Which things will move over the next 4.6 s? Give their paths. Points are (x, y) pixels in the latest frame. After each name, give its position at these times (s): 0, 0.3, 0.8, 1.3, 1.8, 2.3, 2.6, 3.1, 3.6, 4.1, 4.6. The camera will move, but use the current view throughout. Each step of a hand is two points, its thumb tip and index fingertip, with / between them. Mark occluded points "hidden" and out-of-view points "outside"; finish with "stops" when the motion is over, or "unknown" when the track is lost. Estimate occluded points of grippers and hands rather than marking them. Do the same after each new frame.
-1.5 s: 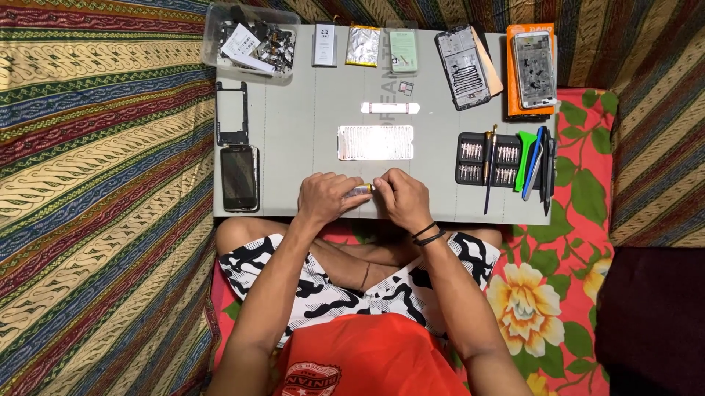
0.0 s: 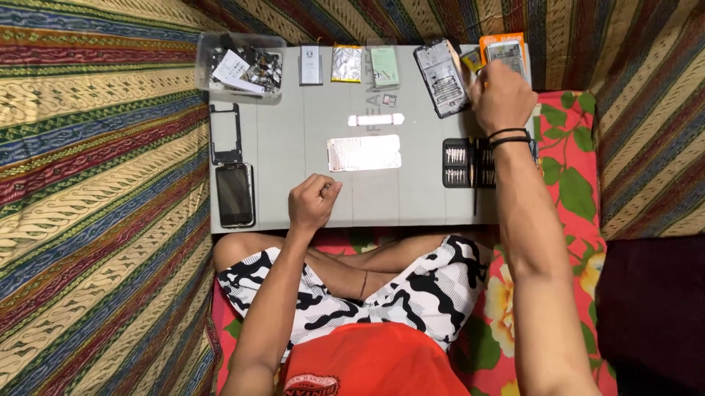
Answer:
yellow glue tube: (473, 62) (469, 70) (474, 86) stops
shiny rose-gold phone back plate: (365, 153) (365, 153) (365, 153) (365, 153) (365, 153) (365, 153) (363, 158) (349, 161) (341, 149) (331, 76) (406, 67)
black-edged silver phone frame: (442, 78) (442, 78) (438, 77) (435, 76) (430, 70) (416, 145) (415, 147) (417, 145) (421, 145) (379, 164) (375, 184)
left hand: (339, 182)/(332, 190) (339, 181)/(333, 189) (338, 184)/(333, 192) (337, 183)/(332, 191) (336, 183)/(331, 190) (335, 185)/(333, 138) (333, 179)/(335, 132) (326, 186)/(316, 147) (323, 172)/(302, 142) (323, 115)/(286, 89) (401, 92)/(374, 75)
right hand: (478, 78)/(488, 78) (479, 85)/(485, 83) (433, 103)/(460, 83) (429, 96)/(461, 77) (423, 94)/(448, 85) (400, 169)/(425, 159) (400, 171)/(426, 161) (401, 170)/(426, 162) (404, 168)/(428, 160) (382, 185)/(399, 170) (375, 200)/(387, 178)

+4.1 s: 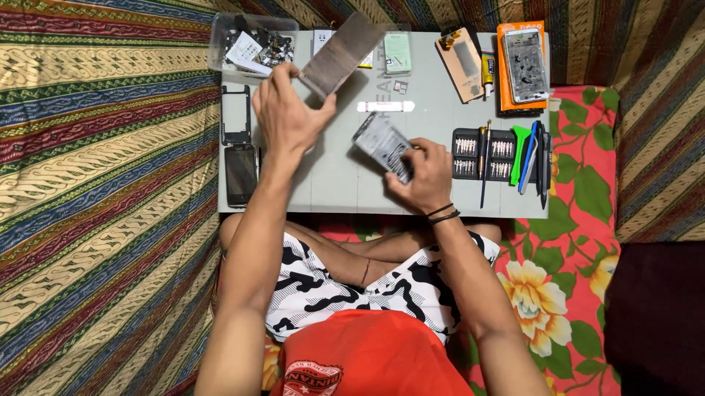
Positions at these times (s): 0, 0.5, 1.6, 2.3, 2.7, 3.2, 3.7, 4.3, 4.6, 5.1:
shiny rose-gold phone back plate: (342, 55) (418, 50) (439, 60) stops
black-edged silver phone frame: (387, 147) (380, 167) (375, 163) (375, 159) stops
left hand: (332, 96)/(296, 67) (414, 77)/(386, 58) (440, 76)/(414, 50) (367, 187)/(354, 136) (359, 179)/(347, 145) (359, 175)/(347, 147) stops
right hand: (389, 171)/(407, 156) (381, 185)/(394, 163) (380, 182)/(394, 158) (382, 178)/(389, 155) (387, 170)/(395, 151) (392, 165)/(398, 155) (491, 158)/(491, 157) (534, 175)/(541, 175) (545, 176)/(555, 176) (527, 168)/(538, 167)

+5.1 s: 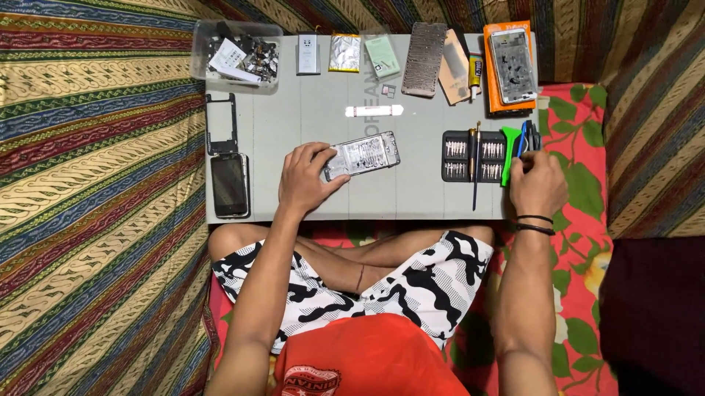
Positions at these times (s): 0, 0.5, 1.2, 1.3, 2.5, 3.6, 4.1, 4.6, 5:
black-edged silver phone frame: (361, 156) (360, 154) (357, 153) (356, 153) (346, 165) (345, 157) stops
blue plastic pry tool: (522, 143) (520, 138) (529, 124) (523, 123) (378, 162) (375, 164) stops
left hand: (349, 177)/(335, 153) (347, 176)/(333, 152) (345, 178)/(329, 157) (347, 179)/(329, 158) (356, 201)/(345, 167) (350, 178)/(343, 156) stops
right hand: (516, 161)/(526, 160) (519, 157)/(532, 157) (538, 144)/(542, 135) (527, 145)/(532, 127) (389, 156)/(385, 160) (376, 158)/(377, 166) stops

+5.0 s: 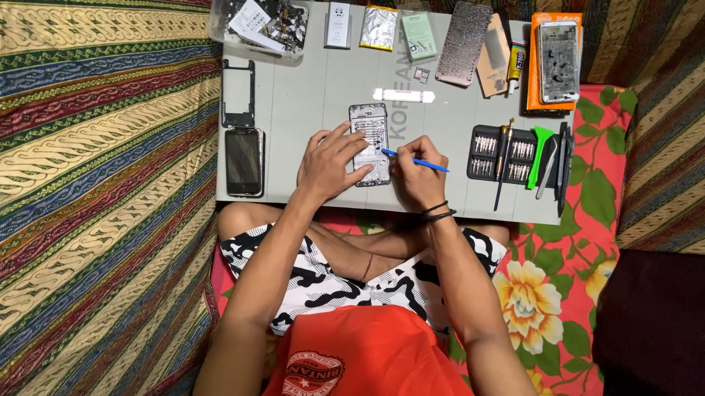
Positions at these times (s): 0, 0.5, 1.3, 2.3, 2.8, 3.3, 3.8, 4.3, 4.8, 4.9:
left hand: (372, 166)/(366, 144) (371, 166)/(366, 144) (371, 165)/(366, 143) (376, 146)/(374, 144) (349, 123)/(353, 119) (297, 35)/(299, 24) (347, 90)/(351, 86) (374, 142)/(376, 138) stops

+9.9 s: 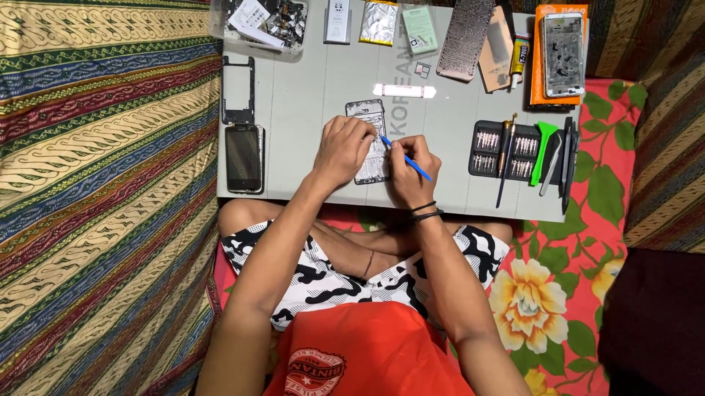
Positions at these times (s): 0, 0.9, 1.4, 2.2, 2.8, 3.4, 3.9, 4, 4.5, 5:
blue plastic pry tool: (407, 158) (408, 158) (418, 143) (408, 144) stops

